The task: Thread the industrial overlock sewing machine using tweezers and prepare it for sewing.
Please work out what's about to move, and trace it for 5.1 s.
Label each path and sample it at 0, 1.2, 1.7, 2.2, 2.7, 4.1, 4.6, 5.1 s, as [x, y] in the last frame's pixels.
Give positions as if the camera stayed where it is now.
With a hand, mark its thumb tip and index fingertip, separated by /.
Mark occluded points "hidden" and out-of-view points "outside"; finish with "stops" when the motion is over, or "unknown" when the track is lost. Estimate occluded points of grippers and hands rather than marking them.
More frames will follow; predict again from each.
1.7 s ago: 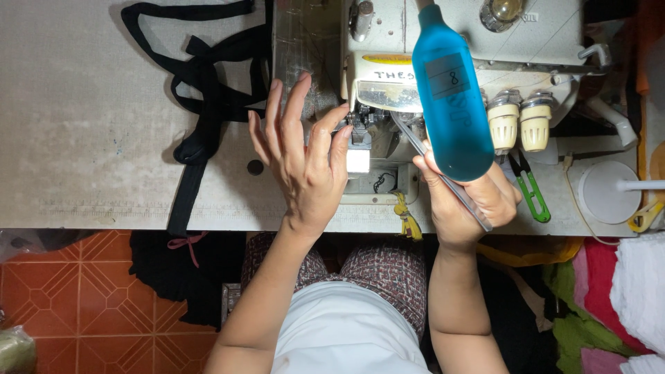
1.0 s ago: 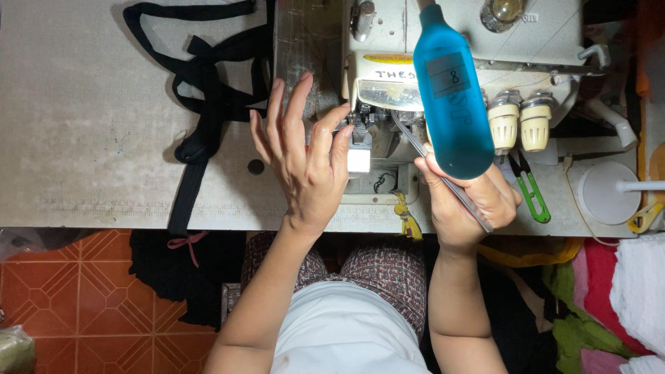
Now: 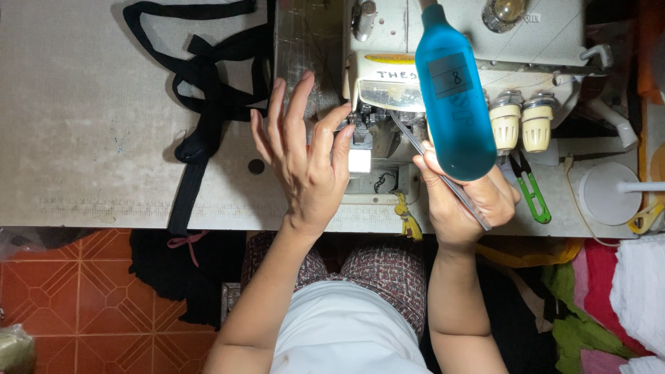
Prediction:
metal tweezers: [441, 171] [443, 173] [444, 171] [440, 175] [452, 193] hidden hidden [535, 156]
right hand: [417, 151]/[430, 154] [419, 150]/[431, 155] [419, 149]/[430, 156] [417, 154]/[424, 163] [430, 178]/[442, 187] [508, 256]/[486, 273] unknown

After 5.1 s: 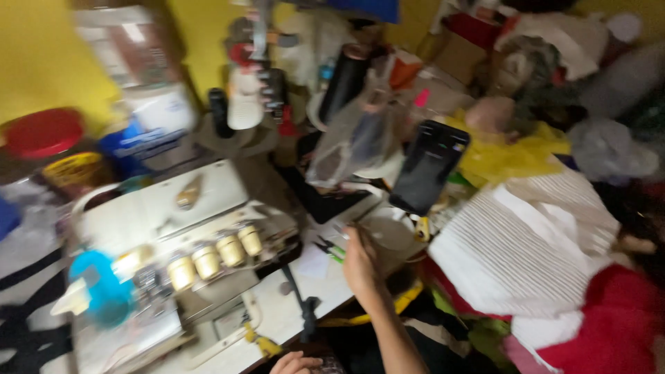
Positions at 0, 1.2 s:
metal tweezers: [346, 233] [349, 248]
left hand: [307, 361]/outside [301, 342]/[311, 336]
right hand: [356, 244]/[344, 230] [477, 166]/[483, 165]

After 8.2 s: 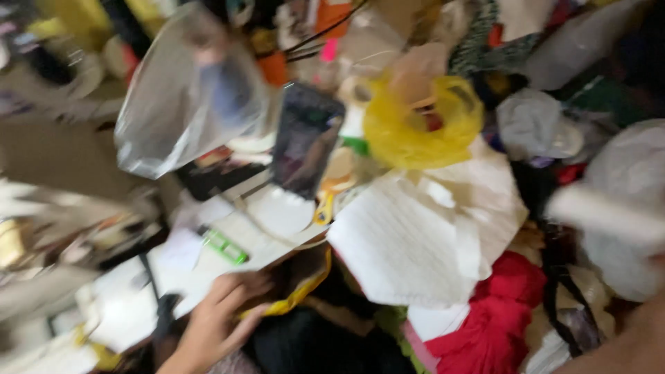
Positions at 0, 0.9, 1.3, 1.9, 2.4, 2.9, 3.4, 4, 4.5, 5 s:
white thread cone: hidden [215, 225] [192, 194] [184, 191] stops
green thread snips: [221, 244] [221, 244] [221, 244] [212, 230] [199, 238] [202, 248] [166, 274] stops
length of white thread: hidden [199, 292] [153, 274] [67, 299] [54, 301] [18, 344] outside outside outside outside
left hand: [264, 311]/[268, 285] [172, 329]/[194, 322] [116, 326]/[124, 320] [41, 331]/[49, 328] [31, 327]/[30, 333] [7, 353]/[11, 354] outside outside outside outside

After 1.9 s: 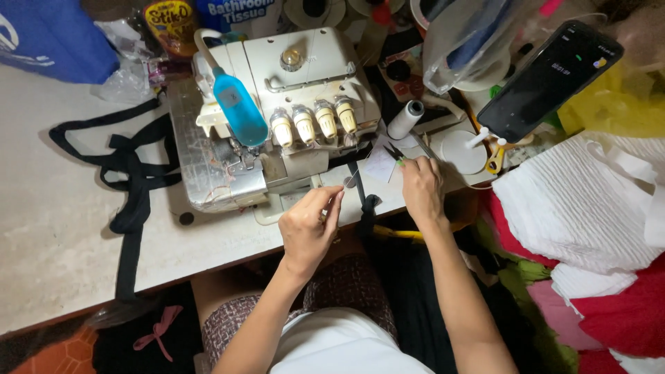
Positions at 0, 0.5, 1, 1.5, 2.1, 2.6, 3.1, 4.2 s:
green thread snips: [400, 160] [400, 162] [399, 171] [393, 180] stops
length of white thread: [359, 175] [354, 173] [326, 197] [289, 231] [299, 235] [315, 239] [315, 238] [296, 245]
left hand: [341, 192]/[343, 192] [336, 187]/[337, 191] [319, 201]/[322, 202] [274, 219]/[276, 217] [238, 197]/[227, 189] [202, 159]/[205, 162] [188, 182]/[178, 177] [283, 284]/[277, 268]
right hand: [403, 166]/[406, 164] [387, 160]/[402, 154] [389, 171]/[405, 164] [301, 225]/[298, 224] [302, 227]/[299, 226] [316, 235]/[314, 232] [318, 238]/[315, 236] [302, 245]/[296, 247]

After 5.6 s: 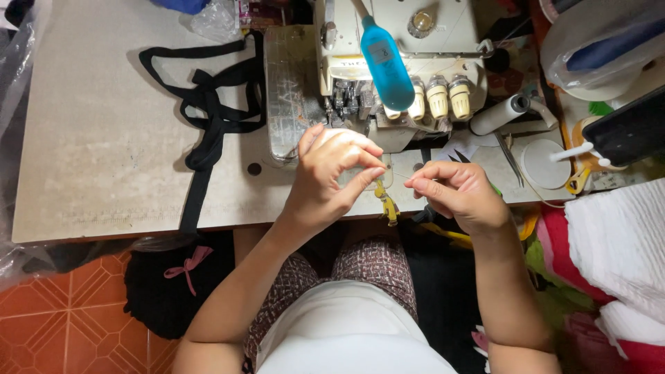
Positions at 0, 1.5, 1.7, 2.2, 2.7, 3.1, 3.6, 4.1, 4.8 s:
length of white thread: [396, 178] [398, 196] [397, 200] [390, 187] [382, 188] [381, 190] [380, 188] [373, 185] [404, 194]
left hand: [384, 171]/[379, 172] [410, 214]/[409, 168] [396, 203]/[398, 198] [376, 185]/[381, 177] [377, 189]/[382, 191] [373, 185]/[377, 189] [370, 184]/[371, 190] [371, 188]/[373, 191] [373, 195]/[364, 164]
right hand: [415, 182]/[412, 188] [402, 198]/[400, 197] [402, 198]/[398, 199] [416, 187]/[408, 194] [387, 199]/[380, 198] [387, 187]/[383, 189] [400, 177]/[391, 168] [378, 186]/[379, 181] [476, 184]/[467, 185]

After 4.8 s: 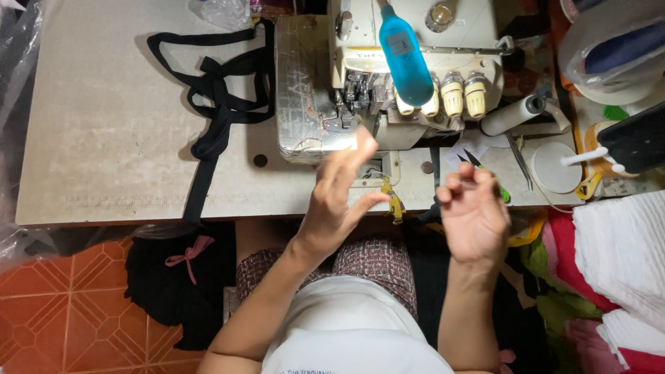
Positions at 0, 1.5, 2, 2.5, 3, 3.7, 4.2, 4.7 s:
metal tweezers: [519, 161] [519, 161] [519, 161] [519, 161] [519, 161] [519, 161] [517, 152] [549, 182]
length of white thread: [416, 190] [435, 213] [434, 208] [432, 213] [433, 218] [380, 230] [336, 207] [366, 174]
left hand: [387, 189]/[379, 157] [410, 178]/[417, 171] [389, 182]/[394, 184] [402, 189]/[411, 177] [415, 204]/[419, 201] [343, 228]/[344, 228] [336, 207]/[329, 208] [360, 171]/[360, 172]
right hand: [491, 183]/[481, 183] [492, 233]/[487, 234] [491, 231]/[487, 232] [478, 230]/[475, 232] [479, 233]/[476, 235] [432, 217]/[428, 217] [521, 162]/[526, 156] [522, 183]/[529, 172]

